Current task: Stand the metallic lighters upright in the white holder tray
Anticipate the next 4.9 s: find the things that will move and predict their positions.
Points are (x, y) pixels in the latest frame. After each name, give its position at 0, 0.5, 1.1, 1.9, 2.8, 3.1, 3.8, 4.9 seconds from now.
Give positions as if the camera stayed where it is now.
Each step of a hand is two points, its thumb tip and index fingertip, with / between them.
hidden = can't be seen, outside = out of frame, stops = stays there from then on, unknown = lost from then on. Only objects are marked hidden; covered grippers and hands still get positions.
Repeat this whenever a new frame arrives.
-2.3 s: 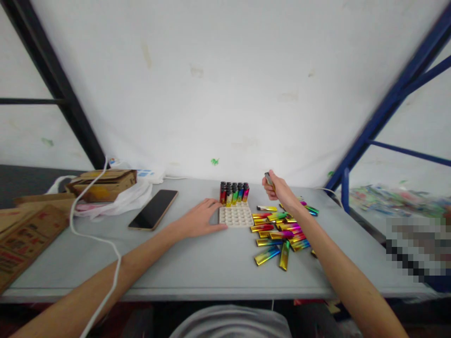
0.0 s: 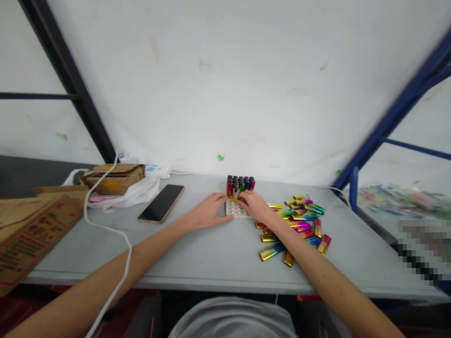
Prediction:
gold metallic lighter: hidden hidden (271, 206) (263, 191) (244, 206) (241, 200) (236, 197) (235, 197)
right hand: (237, 202)/(238, 201) (255, 189)/(253, 192) (266, 206)/(263, 204) (257, 186)/(263, 199) (242, 197)/(248, 206) (238, 198)/(241, 204) (236, 200)/(238, 201) (270, 213)/(270, 213)

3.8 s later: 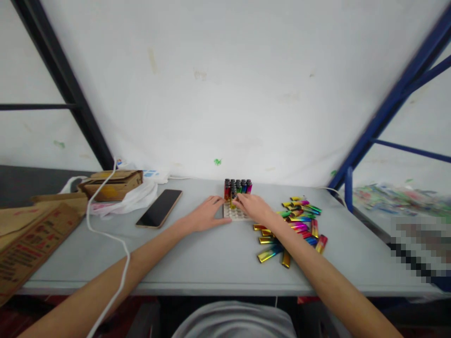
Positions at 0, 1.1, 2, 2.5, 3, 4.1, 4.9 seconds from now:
red and gold metallic lighter: hidden (265, 217) (253, 202) (253, 204) (254, 201) (226, 194) (227, 194)
right hand: (234, 204)/(236, 204) (268, 215)/(268, 215) (252, 191)/(250, 199) (247, 193)/(248, 201) (248, 195)/(252, 206) (222, 192)/(225, 191) (245, 184)/(242, 185)

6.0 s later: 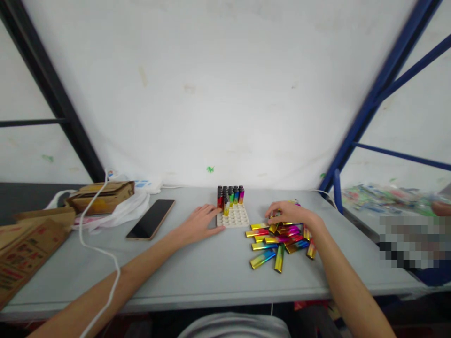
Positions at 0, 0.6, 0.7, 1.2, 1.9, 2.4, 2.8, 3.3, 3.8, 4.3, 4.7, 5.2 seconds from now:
green and gold metallic lighter: (273, 215) (272, 223) (269, 221) (258, 201) (258, 199) (248, 201) (236, 202) (232, 201) stops
gold metallic lighter: (259, 226) (259, 226) (259, 226) (259, 226) (259, 226) (259, 226) (259, 226) (259, 226) (259, 226) (253, 204) (251, 205) (252, 201)
right hand: (269, 219)/(267, 217) (278, 224)/(271, 218) (275, 223)/(271, 218) (262, 197)/(261, 195) (249, 194)/(255, 206) (242, 198)/(246, 207) (235, 198)/(241, 205) (231, 202)/(235, 203) (263, 224)/(260, 220) (256, 207)/(254, 206) (250, 196)/(248, 204) (247, 197)/(254, 209)

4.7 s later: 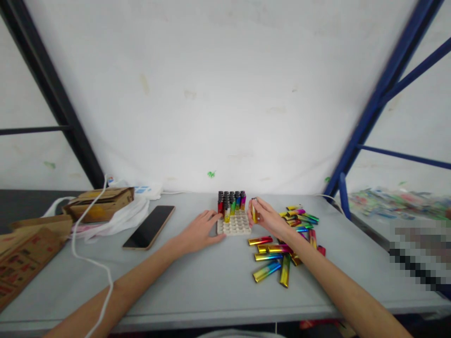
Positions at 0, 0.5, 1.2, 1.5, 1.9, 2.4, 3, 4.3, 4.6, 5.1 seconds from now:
gold metallic lighter: (254, 211) (254, 207) (230, 214) (229, 218) stops
gold metallic lighter: (292, 208) (292, 208) (292, 208) (292, 208) (292, 208) (290, 206) (273, 213) (251, 209) (249, 210) (234, 222)
right hand: (252, 202)/(250, 210) (249, 203)/(256, 215) (231, 215)/(238, 223) (228, 219)/(231, 221) (232, 216)/(238, 221) (290, 210)/(284, 207) (272, 213)/(271, 214) (246, 204)/(255, 217) (246, 205)/(251, 217) (231, 217)/(239, 225)

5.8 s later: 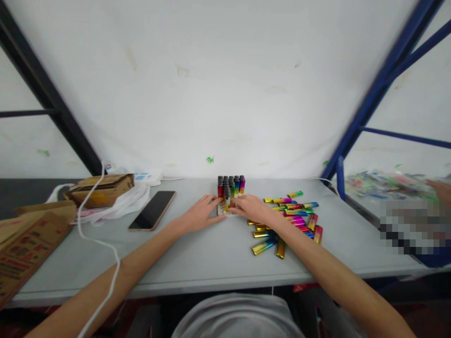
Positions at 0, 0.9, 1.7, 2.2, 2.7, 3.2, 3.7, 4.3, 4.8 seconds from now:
green and gold metallic lighter: (295, 194) (291, 192) (252, 190) (248, 195) (239, 200) (236, 196) (234, 195) stops
right hand: (229, 210)/(234, 210) (289, 193)/(292, 193) (249, 182)/(249, 192) (243, 193)/(249, 202) (236, 193)/(241, 200) (234, 195)/(237, 198) (237, 200)/(237, 199) (237, 199)/(237, 202) (243, 196)/(241, 195)

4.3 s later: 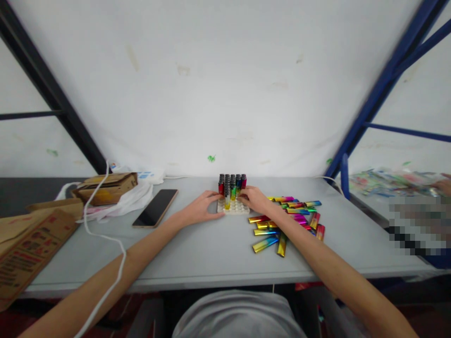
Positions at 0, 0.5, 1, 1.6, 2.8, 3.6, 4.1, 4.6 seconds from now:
purple and gold metallic lighter: (285, 198) (285, 198) (285, 198) (285, 197) (250, 187) (252, 191) (249, 187) (244, 187)
left hand: (224, 215)/(226, 198) (225, 215)/(223, 197) (202, 186)/(205, 187) (212, 184)/(214, 183) (224, 175)/(228, 179) stops
right hand: (239, 198)/(239, 200) (245, 194)/(243, 193) (288, 194)/(286, 193) (278, 199)/(275, 197) (247, 183)/(250, 189) (249, 182)/(252, 195) (248, 186)/(249, 185) (245, 188)/(243, 185)

